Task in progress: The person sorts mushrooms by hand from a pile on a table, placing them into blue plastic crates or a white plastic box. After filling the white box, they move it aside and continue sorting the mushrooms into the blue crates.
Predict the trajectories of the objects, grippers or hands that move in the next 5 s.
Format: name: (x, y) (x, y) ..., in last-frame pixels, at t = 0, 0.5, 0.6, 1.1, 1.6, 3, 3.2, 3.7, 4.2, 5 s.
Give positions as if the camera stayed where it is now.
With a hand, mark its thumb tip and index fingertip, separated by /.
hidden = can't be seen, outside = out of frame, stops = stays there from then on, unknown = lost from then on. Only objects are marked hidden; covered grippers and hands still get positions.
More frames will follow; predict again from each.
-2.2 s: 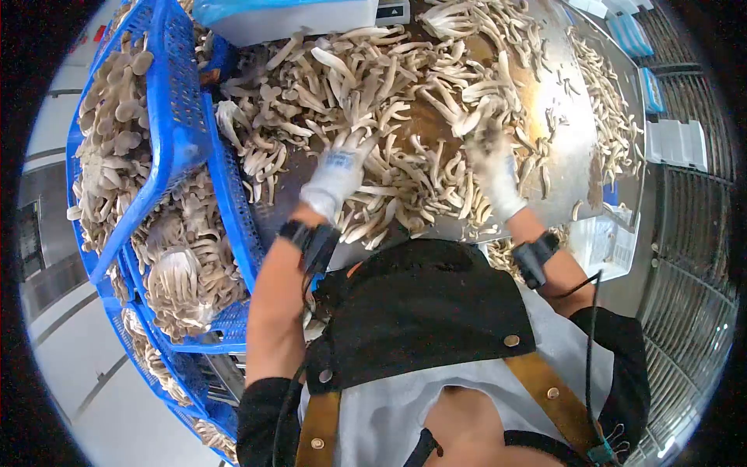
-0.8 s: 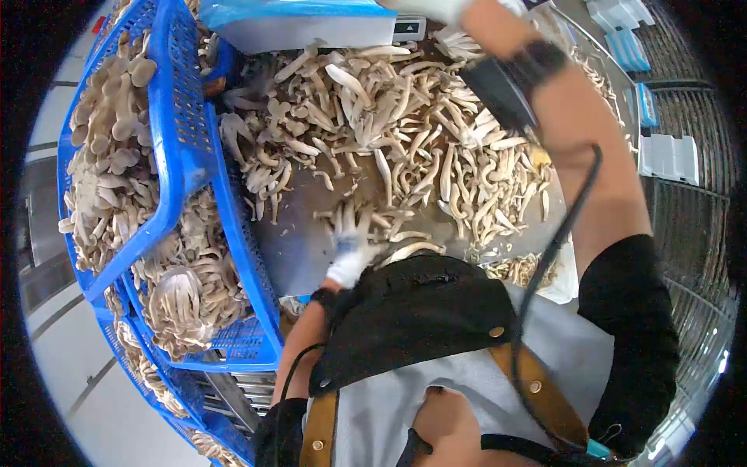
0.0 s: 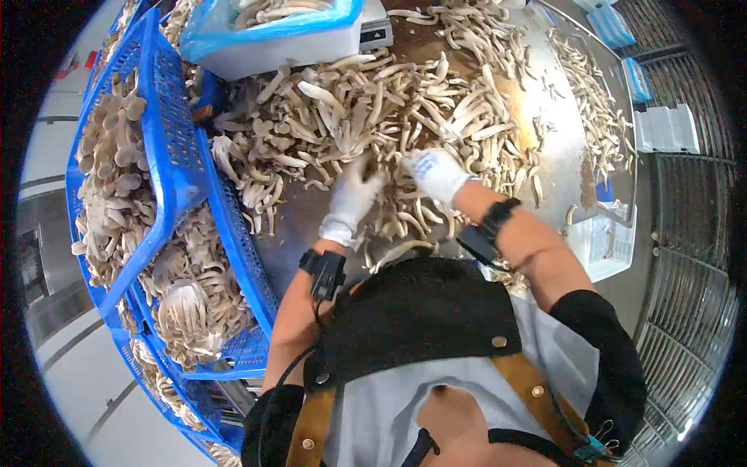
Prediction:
bunch of long beige mushrooms: hidden hidden hidden (355, 112) (353, 105) (387, 191) (396, 191) (416, 196) (416, 203) (398, 158)
left hand: (382, 173)/(362, 149) (370, 142)/(346, 129) (368, 154)/(347, 138) (389, 169)/(374, 153) (369, 132)/(325, 114) (363, 211)/(375, 191) (383, 223)/(386, 193) (369, 210)/(380, 196) (386, 226)/(371, 185) (389, 197)/(366, 166)
right hand: (416, 175)/(414, 166) outside outside (392, 153)/(390, 139) (417, 115)/(416, 113) (445, 175)/(452, 157) (421, 200)/(419, 177) (454, 189)/(430, 180) (433, 195)/(419, 181) (412, 174)/(400, 153)

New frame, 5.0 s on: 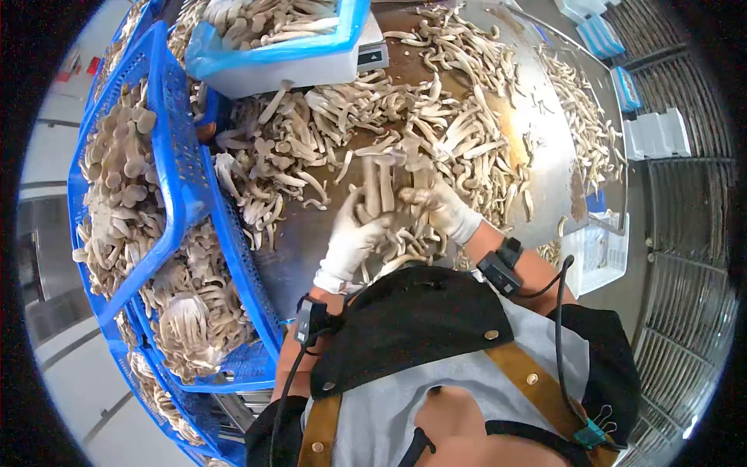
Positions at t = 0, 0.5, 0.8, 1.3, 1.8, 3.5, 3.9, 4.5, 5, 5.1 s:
bunch of long beige mushrooms: (394, 177) (356, 5) (275, 3) (285, 11) (294, 5) hidden hidden hidden hidden hidden
pile of small loose mushrooms: (461, 158) (461, 158) (461, 158) (461, 158) (461, 158) (461, 158) (436, 174) (438, 171) (481, 120) (473, 107)
left hand: (386, 214)/(364, 185) (333, 184)/(327, 175) (318, 190)/(314, 185) (316, 191)/(317, 192) (324, 189)/(325, 191) (330, 198)/(319, 193) (363, 214)/(344, 198) (374, 272)/(359, 235) (481, 171)/(471, 144) (428, 155)/(415, 137)
right hand: (407, 192)/(396, 173) (355, 27)/(347, 5) (294, 12)/outside (316, 18)/outside (308, 5)/(320, 3) outside (393, 180)/(397, 156) (430, 252)/(428, 228) (522, 158)/(521, 142) (518, 166)/(518, 151)

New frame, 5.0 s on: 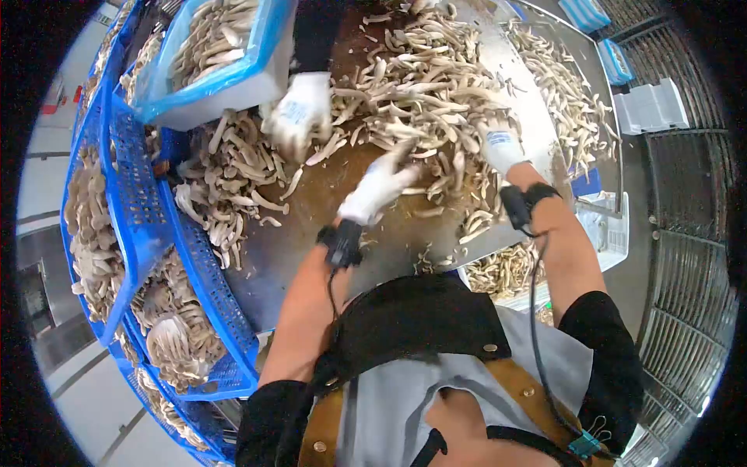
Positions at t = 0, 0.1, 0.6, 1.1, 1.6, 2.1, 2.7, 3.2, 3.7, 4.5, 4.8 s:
pile of small loose mushrooms: (434, 111) (426, 97) (428, 74) (446, 104) stops
heap of gray-capped mushrooms: (231, 169) (231, 169) (229, 175) (227, 190) (338, 149) (390, 144) hidden hidden hidden hidden hidden
bunch of thick pale mushrooms: hidden hidden hidden hidden hidden hidden (392, 141) (413, 191) (408, 194) (394, 181) (390, 170)
left hand: (419, 172)/(411, 143) (355, 164)/(343, 145) (189, 221)/(200, 221) (198, 211)/(196, 214) (315, 167)/(278, 165) (332, 213)/(303, 194) (373, 192)/(372, 169) (416, 225)/(400, 194) (369, 221)/(372, 187) (380, 214)/(373, 199) (326, 196)/(341, 185)
right hand: (484, 147)/(481, 129) (477, 158)/(476, 141) (411, 124)/(400, 115) (180, 151)/(186, 148) (320, 115)/(312, 116) (377, 123)/(350, 94) (425, 173)/(396, 117) (420, 221)/(421, 176) (440, 201)/(430, 167) (399, 216)/(386, 167) (418, 188)/(388, 164)

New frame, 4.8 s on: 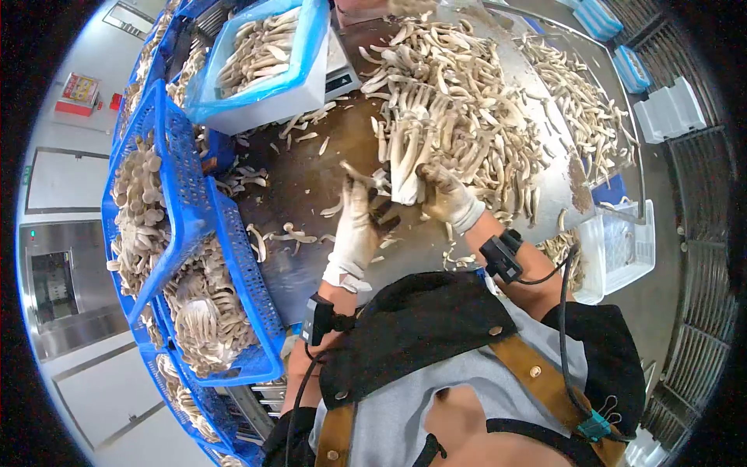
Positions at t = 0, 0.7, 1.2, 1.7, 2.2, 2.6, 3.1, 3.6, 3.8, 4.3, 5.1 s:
bunch of thick pale mushrooms: (409, 158) (251, 23) (271, 44) hidden hidden hidden hidden hidden hidden hidden hidden
small bunch of slender mushrooms: hidden hidden hidden (395, 136) (385, 131) (406, 194) (338, 248) (353, 234) (330, 228) (350, 220) (344, 241)
left hand: (356, 181)/(370, 176) (322, 180)/(330, 175) (305, 200)/(311, 197) (367, 149)/(367, 143) (380, 166)/(385, 154) (389, 240)/(390, 229) (338, 239)/(341, 238) (358, 230)/(359, 227) (334, 222)/(334, 223) (356, 218)/(364, 213) (347, 239)/(351, 228)
right hand: (432, 173)/(408, 155) (263, 40)/(264, 11) (291, 36)/(288, 21) (428, 125)/(414, 120) (387, 163)/(378, 140) (396, 219)/(403, 191) (386, 185)/(381, 171) (376, 239)/(365, 217) (381, 165)/(385, 154) (371, 212)/(374, 201) (411, 211)/(423, 204)

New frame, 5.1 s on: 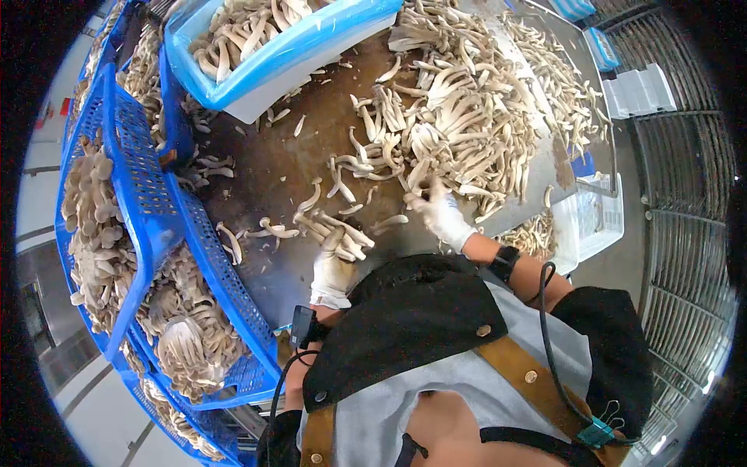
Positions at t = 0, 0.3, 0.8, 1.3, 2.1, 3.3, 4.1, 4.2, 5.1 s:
small bunch of slender mushrooms: (336, 233) (340, 231) (340, 214) (261, 83) (222, 26) (273, 5) (284, 3) (284, 3) hidden
left hand: (341, 231)/(341, 218) (337, 228)/(344, 212) (354, 225)/(353, 212) (270, 99)/(261, 82) (223, 34)/(209, 25) (308, 17)/(293, 9) (413, 107)/(404, 92) (432, 108)/(422, 97) (438, 142)/(419, 116)
right hand: (410, 196)/(419, 187) (407, 188)/(409, 171) (362, 253)/(360, 207) (282, 109)/(266, 67) (242, 57)/(241, 40) (427, 128)/(430, 116) (461, 127)/(463, 116) (459, 119)/(474, 117) (472, 132)/(451, 107)

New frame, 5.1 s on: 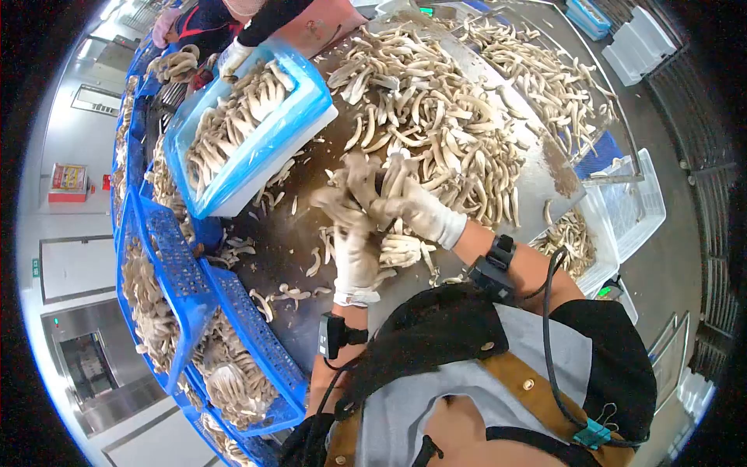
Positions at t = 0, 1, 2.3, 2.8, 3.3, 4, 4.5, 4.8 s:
handful of long-stemmed mushrooms: (379, 181) (315, 218) (275, 210) (221, 112) (237, 116) (230, 110) (238, 118) (238, 118)
few large capped mushrooms: (338, 208) (258, 277) (239, 242) (224, 239) (205, 248) (186, 169) (198, 216) (270, 238)
left hand: (358, 217)/(345, 195) (283, 278)/(275, 263) (257, 248)/(249, 231) (235, 240)/(229, 228) (213, 242)/(203, 232) (197, 165)/(193, 153) (199, 216)/(200, 193) (279, 254)/(283, 231)
right hand: (380, 201)/(368, 178) (310, 242)/(301, 210) (274, 246)/(265, 194) (213, 143)/(211, 115) (222, 130)/(228, 107) (220, 133)/(222, 121) (216, 168)/(219, 154) (295, 234)/(296, 224)

